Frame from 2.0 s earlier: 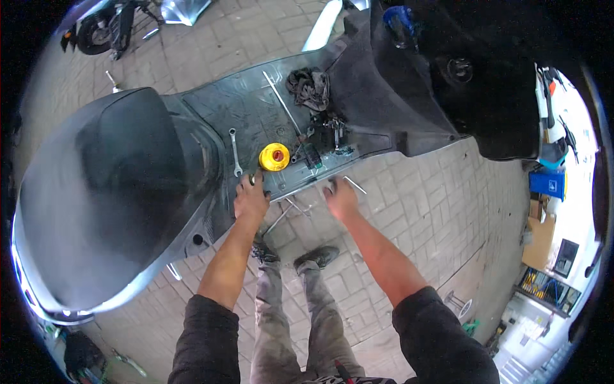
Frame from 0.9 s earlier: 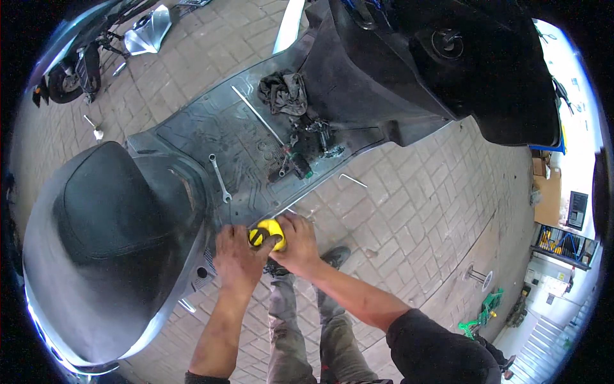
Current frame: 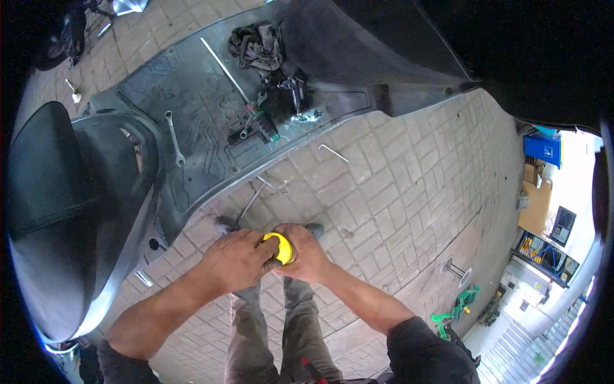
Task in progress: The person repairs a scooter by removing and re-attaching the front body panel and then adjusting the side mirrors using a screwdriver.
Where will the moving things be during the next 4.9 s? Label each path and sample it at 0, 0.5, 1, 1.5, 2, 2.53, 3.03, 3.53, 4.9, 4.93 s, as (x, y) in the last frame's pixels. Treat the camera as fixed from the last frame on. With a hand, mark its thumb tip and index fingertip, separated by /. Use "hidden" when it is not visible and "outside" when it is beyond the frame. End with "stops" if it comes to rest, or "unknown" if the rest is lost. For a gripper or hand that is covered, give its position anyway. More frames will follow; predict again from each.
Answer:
yellow fluid bottle: (281, 249) (295, 239) (316, 241) (334, 286) (366, 187) stops
black and yellow bottle cap: (272, 250) (284, 240) (312, 237) (334, 278) (375, 190) (372, 195) stops
long green-handled screwdriver: (242, 93) (242, 93) (242, 93) (242, 93) (242, 93) (242, 93) (237, 142) (330, 247) (325, 150) (325, 153)
silver combination wrench: (175, 138) (175, 138) (175, 138) (175, 138) (175, 138) (175, 138) (167, 128) (272, 215) hidden hidden
silver combination wrench: (251, 117) (251, 117) (251, 117) (251, 117) (259, 102) (210, 158) (173, 126) (276, 215) hidden hidden
T-handle socket wrench: (254, 198) (254, 198) (254, 198) (254, 198) (254, 198) (254, 198) (254, 198) (254, 198) (286, 228) (287, 229)
left hand: (269, 265)/(271, 244) (281, 256)/(275, 224) (310, 267)/(304, 238) (312, 296)/(324, 267) (241, 124)/(231, 110) (209, 176)/(199, 164) (176, 143)/(162, 143) (278, 227)/(268, 221) (284, 233)/(272, 220) (286, 237)/(273, 223)
right hand: (276, 268)/(276, 230) (287, 254)/(294, 213) (304, 265)/(312, 226) (332, 304)/(313, 272) (361, 187)/(367, 185) (282, 182)/(286, 169) (251, 175)/(257, 159) (338, 271)/(340, 268) (333, 162)/(336, 157) (333, 163)/(336, 158)

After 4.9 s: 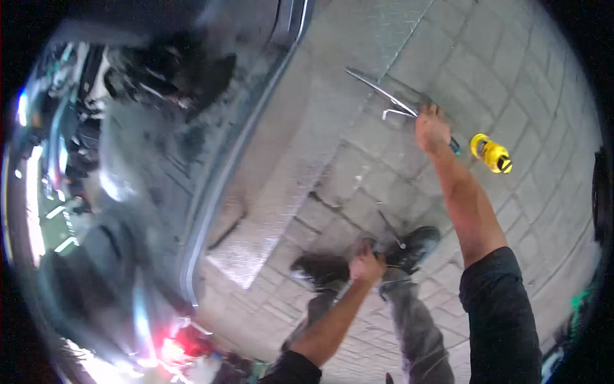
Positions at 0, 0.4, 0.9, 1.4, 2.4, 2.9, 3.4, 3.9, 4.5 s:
long green-handled screwdriver: (405, 108) (401, 127) (397, 138) (401, 288) hidden outside outside hidden outside
T-handle socket wrench: (377, 249) (334, 265) (289, 304) (283, 323) hidden hidden hidden outside outside
L-shaped metal key wrench: (398, 112) (405, 120) (402, 133) hidden hidden hidden hidden hidden hidden
left hand: (381, 255)/(362, 238) (334, 273)/(320, 257) (292, 311)/(278, 297) (296, 334)/(271, 308) unknown
right hand: (422, 121)/(424, 111) (411, 139)/(416, 134) (409, 147)/(410, 145) (389, 267)/(395, 254) unknown

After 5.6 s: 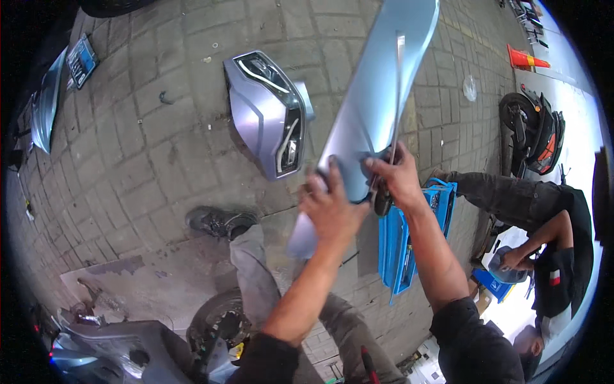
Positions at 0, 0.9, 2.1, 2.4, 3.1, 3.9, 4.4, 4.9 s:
long green-handled screwdriver: (395, 130) (367, 104) hidden hidden (37, 137) (58, 205) (56, 255) (51, 265)
long silver-blue trim panel: (372, 110) (365, 131) stops
dirty dark grey rag: hidden hidden (142, 354) (142, 354) (142, 354) (152, 360) (143, 335) (106, 275)
left hand: (365, 202)/(327, 161) (245, 275)/(217, 234) unknown
right hand: (369, 160)/(375, 143) (369, 123)/(375, 117) unknown

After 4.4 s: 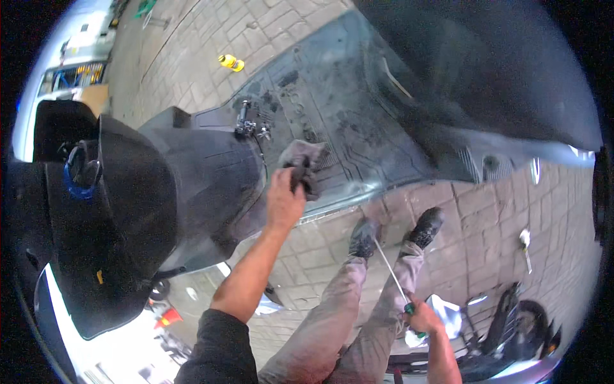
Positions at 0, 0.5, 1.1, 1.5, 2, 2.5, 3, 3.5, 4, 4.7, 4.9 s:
long green-handled screwdriver: (396, 281) (425, 272) (425, 271) (412, 261) (353, 279) outside hidden hidden hidden hidden hidden
dirty dark grey rag: (303, 165) (337, 243) (326, 289) stops
small screw: hidden hidden hidden (260, 169) (178, 251) outside outside (66, 307) hidden (97, 375) hidden
left hand: (298, 185)/(288, 166) (330, 250)/(316, 240) (274, 168)/(265, 157) (262, 176)/(254, 173) (167, 258)/(176, 246) outside unknown
right hand: (405, 317)/(408, 291) (451, 301)/(448, 278) (456, 298)/(444, 272) (447, 308)/(449, 274) (468, 344)/(455, 325) unknown

